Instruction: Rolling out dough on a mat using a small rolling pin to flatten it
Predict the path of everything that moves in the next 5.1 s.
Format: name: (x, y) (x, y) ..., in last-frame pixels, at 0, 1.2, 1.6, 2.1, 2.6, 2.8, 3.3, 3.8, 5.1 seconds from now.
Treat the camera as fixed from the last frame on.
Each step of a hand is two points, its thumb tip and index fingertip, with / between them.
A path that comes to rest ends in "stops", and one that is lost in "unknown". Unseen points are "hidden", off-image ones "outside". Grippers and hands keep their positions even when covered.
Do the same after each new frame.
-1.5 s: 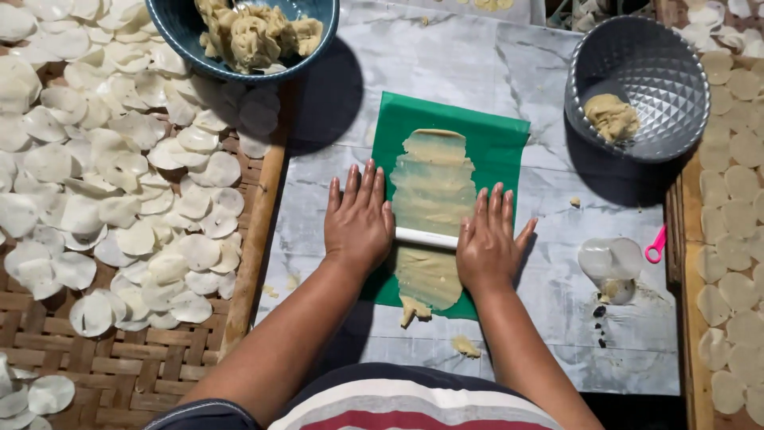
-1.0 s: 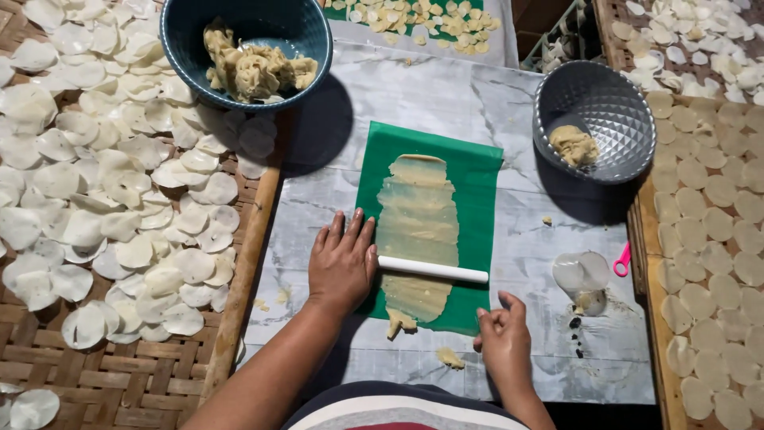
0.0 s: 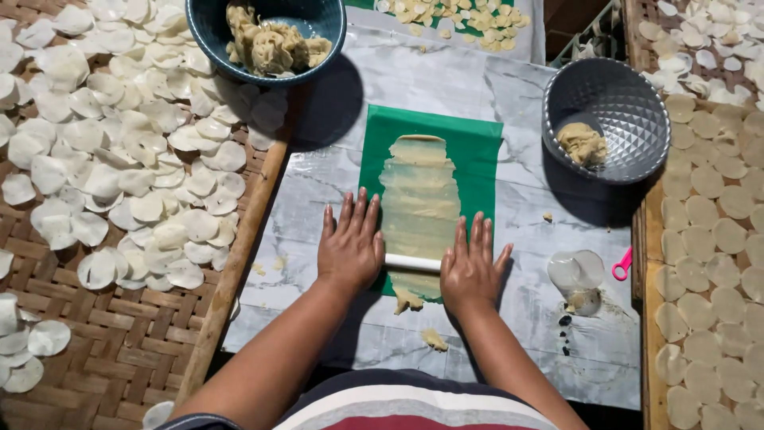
white rolling pin: (412, 263) (412, 255) (408, 274) (411, 279) (402, 300) (404, 303) (439, 242) (435, 238) (393, 254)
small dough scrap: (407, 301) (407, 301) (407, 301) (407, 301) (407, 301) (407, 301) (406, 300) (375, 277) (368, 284)
left hand: (380, 234)/(376, 197) (375, 220)/(364, 183) (371, 253)/(363, 217) (370, 252)/(354, 217) (364, 301)/(356, 263) (365, 310)/(364, 271) (414, 325)/(408, 303) (384, 297)/(375, 289) (356, 215)/(336, 177)
right hand: (451, 251)/(462, 219) (437, 239)/(460, 210) (435, 279)/(455, 245) (452, 264)/(462, 237) (440, 318)/(443, 284) (440, 317)/(433, 297) (460, 307)/(461, 282) (456, 298)/(458, 276) (421, 271)/(417, 252)

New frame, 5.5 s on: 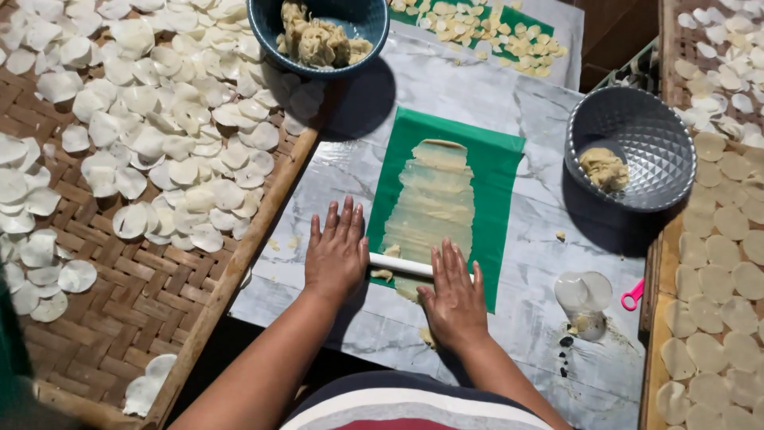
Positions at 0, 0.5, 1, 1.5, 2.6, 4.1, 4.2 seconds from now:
white rolling pin: (401, 265) (404, 273) (406, 252) (409, 241) (403, 249) (422, 239) (400, 253)
left hand: (368, 240)/(360, 206) (370, 250)/(361, 215) (375, 212)/(367, 180) (380, 203)/(382, 166) (373, 219)/(373, 182) (387, 273)/(389, 243) (363, 255)/(370, 228)
right hand: (418, 286)/(434, 249) (422, 293)/(438, 256) (434, 272)/(434, 255) (440, 235)/(445, 222) (432, 242)/(450, 216) (449, 289)/(455, 277) (442, 292)/(447, 279)

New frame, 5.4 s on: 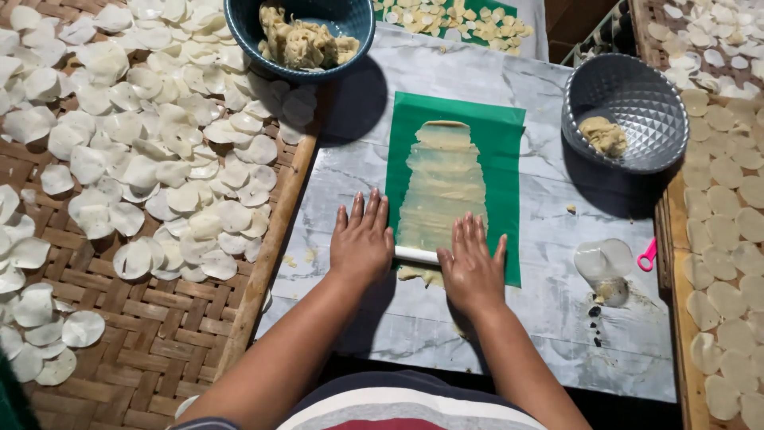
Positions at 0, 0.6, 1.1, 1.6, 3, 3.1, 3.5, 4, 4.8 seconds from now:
white rolling pin: (417, 254) (417, 257) (426, 206) (424, 193) (573, 252) (610, 232) stops
left hand: (391, 230)/(384, 199) (387, 247)/(389, 210) (397, 170)/(379, 144) (399, 200)/(392, 172) (467, 259)/(466, 217) (471, 263)/(470, 217) (565, 196)/(569, 154) (578, 172)/(591, 152) (591, 155)/(591, 151)
right hand: (439, 250)/(457, 222) (437, 273)/(452, 237) (446, 182)/(466, 156) (440, 224)/(455, 195) (540, 267)/(550, 263) (592, 220)/(596, 216) (590, 187)/(598, 143) (605, 168)/(592, 170) (614, 166)/(614, 156)

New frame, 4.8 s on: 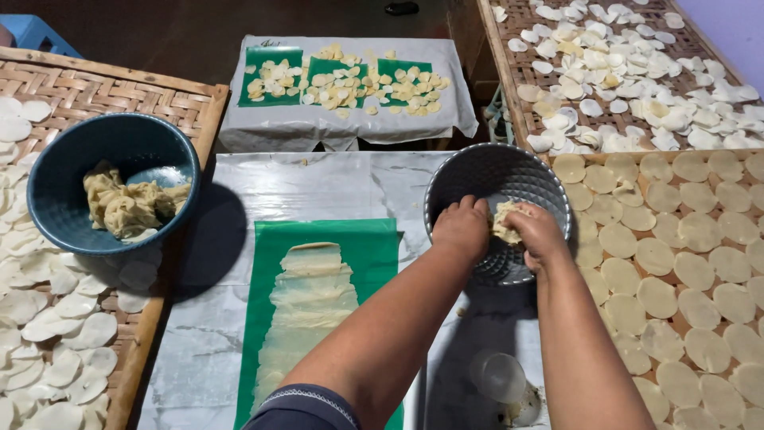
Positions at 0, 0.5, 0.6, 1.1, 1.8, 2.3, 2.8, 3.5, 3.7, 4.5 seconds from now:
white rolling pin: (413, 400) (413, 400) (413, 400) (413, 400) (413, 400) (413, 400) (431, 374) (354, 392) (314, 390) (339, 356)
torn lump of dough: (510, 222) (476, 349) (442, 378) (420, 399) (351, 369) hidden hidden (353, 383) stops
left hand: (475, 220)/(479, 210) (482, 227)/(467, 193) (484, 230)/(470, 198) (448, 259)/(450, 221) (327, 347)/(317, 315) (402, 341)/(405, 305) (404, 336)/(385, 289) (302, 370)/(277, 326) (279, 336)/(253, 298) (331, 301)/(315, 265)
right hand: (508, 221)/(512, 205) (473, 373)/(472, 332) (457, 402)/(438, 364) (428, 392)/(425, 393) (366, 362)/(379, 353) (396, 389)/(395, 351) (463, 381)/(469, 364) (417, 385)/(416, 361) (398, 373)/(390, 347) (384, 307)/(405, 320)

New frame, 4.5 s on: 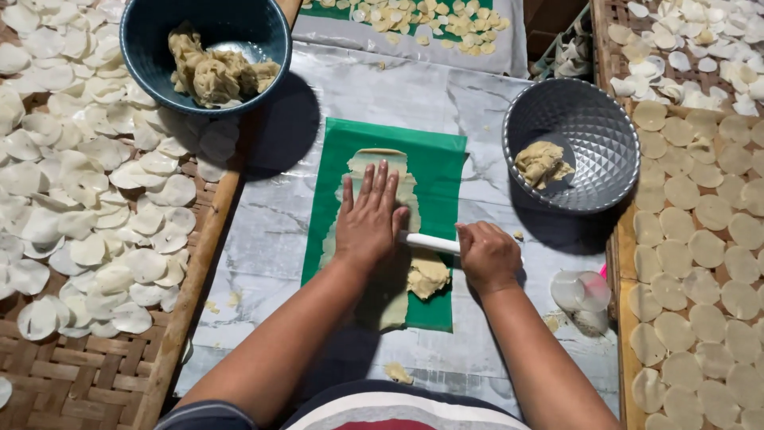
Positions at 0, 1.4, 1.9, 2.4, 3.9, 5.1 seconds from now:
white rolling pin: (446, 246) (436, 286) (438, 279) (448, 274) (415, 303) (415, 298)
left hand: (407, 209)/(394, 174) (405, 260)/(405, 225) (413, 240)/(410, 201) (415, 222)/(407, 188) (375, 260)/(353, 226) (393, 255)/(386, 214)
right hand: (454, 226)/(468, 243) (456, 303)/(460, 275) (459, 265)/(479, 234) (444, 284)/(472, 275) (445, 257)/(464, 277) (450, 305)/(458, 292)

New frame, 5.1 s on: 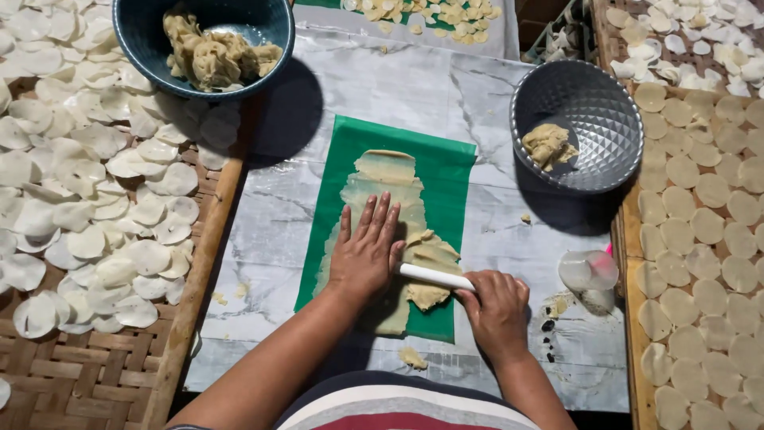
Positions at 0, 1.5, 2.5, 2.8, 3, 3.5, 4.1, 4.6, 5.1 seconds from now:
white rolling pin: (441, 278) (428, 285) (430, 281) (433, 290) (434, 274) (429, 283) (432, 281) (437, 290) (434, 257)
left hand: (401, 242)/(393, 202) (396, 245)/(389, 207) (404, 239)/(392, 200) (399, 256)/(389, 214) (403, 242)/(394, 204) (402, 271)/(399, 229) (403, 266)/(397, 225) (425, 277)/(440, 239) (403, 230)/(403, 197)
right hand: (459, 291)/(466, 277) (460, 260)/(468, 284) (455, 249)/(481, 223) (445, 303)/(459, 289) (444, 283)/(462, 246) (449, 290)/(474, 255) (450, 290)/(467, 252) (462, 303)/(458, 284) (454, 262)/(470, 228)

